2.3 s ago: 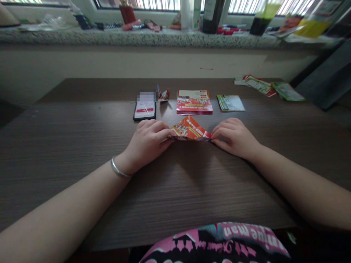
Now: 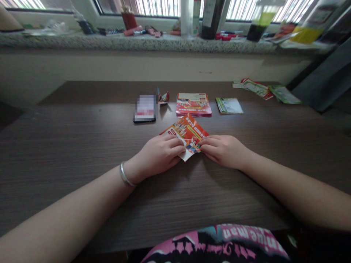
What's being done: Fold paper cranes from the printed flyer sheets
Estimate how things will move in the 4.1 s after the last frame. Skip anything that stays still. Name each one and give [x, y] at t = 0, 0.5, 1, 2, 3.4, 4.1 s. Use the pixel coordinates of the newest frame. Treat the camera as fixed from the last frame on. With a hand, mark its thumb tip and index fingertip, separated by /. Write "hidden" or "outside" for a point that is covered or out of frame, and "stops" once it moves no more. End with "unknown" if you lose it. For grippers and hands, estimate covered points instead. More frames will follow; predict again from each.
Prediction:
left hand: [183, 156]/[184, 153] [185, 151]/[182, 157] [180, 146]/[177, 149] [177, 143]/[173, 145] [176, 142]/[172, 145] [180, 152]/[183, 147]
right hand: [204, 153]/[202, 152] [202, 154]/[199, 153] [204, 149]/[196, 146] [203, 149]/[195, 146] [201, 151]/[191, 146] [201, 147]/[194, 144]

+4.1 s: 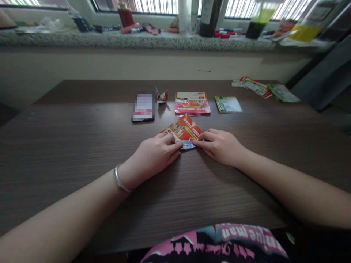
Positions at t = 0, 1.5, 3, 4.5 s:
left hand: [179, 152]/[182, 147] [179, 150]/[184, 142] [187, 156]/[188, 142] [189, 161]/[191, 142]

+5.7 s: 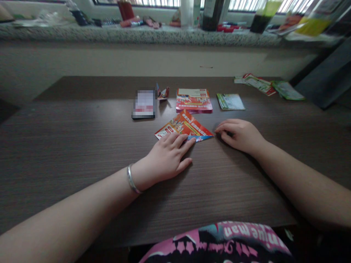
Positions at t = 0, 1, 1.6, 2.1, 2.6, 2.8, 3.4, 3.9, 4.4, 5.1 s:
folded red and blue flyer sheet: [183, 129] [185, 129] [185, 129] [187, 129] [189, 130] [189, 130] [193, 135] [197, 143] [193, 147] [194, 141]
left hand: [192, 160]/[195, 140] [194, 158]/[200, 140] [187, 156]/[193, 144] [179, 154]/[186, 147] [173, 152]/[176, 157] [173, 152]/[176, 157] [173, 148]/[174, 152] [184, 150]/[182, 149] [182, 147]/[187, 145] [184, 149]/[187, 139]
right hand: [221, 134]/[216, 134] [209, 143]/[203, 143] [210, 142]/[205, 143] [211, 143]/[207, 143] [212, 143]/[209, 143] [215, 143]/[210, 144] [228, 136]/[222, 139] [223, 134]/[213, 131] [213, 147]/[204, 142] [212, 151]/[205, 148]

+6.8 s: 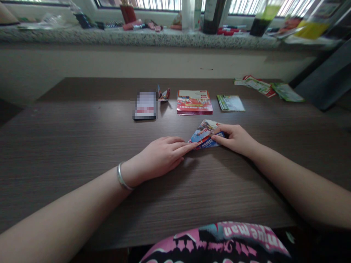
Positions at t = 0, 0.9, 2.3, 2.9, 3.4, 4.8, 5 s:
left hand: [183, 157]/[197, 145] [185, 156]/[195, 148] [184, 156]/[197, 151] [185, 156]/[195, 148] [186, 156]/[194, 149] [185, 156]/[191, 150] [185, 156]/[190, 150]
right hand: [212, 137]/[210, 137] [209, 135]/[216, 137] [201, 145]/[205, 144] [199, 140]/[204, 140] [199, 143]/[203, 143] stops

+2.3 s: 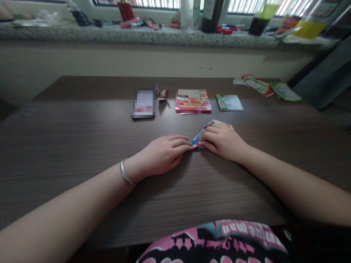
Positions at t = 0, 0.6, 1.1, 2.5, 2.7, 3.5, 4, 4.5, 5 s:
left hand: [182, 155]/[195, 150] [184, 154]/[193, 147] [184, 155]/[192, 147] [184, 154]/[189, 149] [184, 154]/[189, 149] [177, 155]/[184, 153] [184, 154]/[195, 146] [184, 155]/[194, 147] [184, 157]/[198, 147]

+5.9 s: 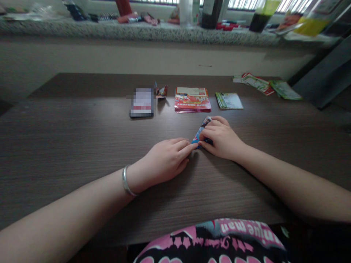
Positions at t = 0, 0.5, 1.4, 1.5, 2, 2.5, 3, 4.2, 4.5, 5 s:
folded red and blue flyer sheet: [205, 133] [210, 135] [212, 137] [212, 137] [210, 136] [210, 136] stops
left hand: [189, 158]/[200, 147] [187, 158]/[197, 150] [187, 158]/[196, 145] [188, 157]/[197, 142] [188, 152]/[195, 144] [187, 151]/[193, 145] [188, 151]/[192, 143] [184, 151]/[189, 145] [181, 150]/[185, 147] [183, 150]/[193, 144]

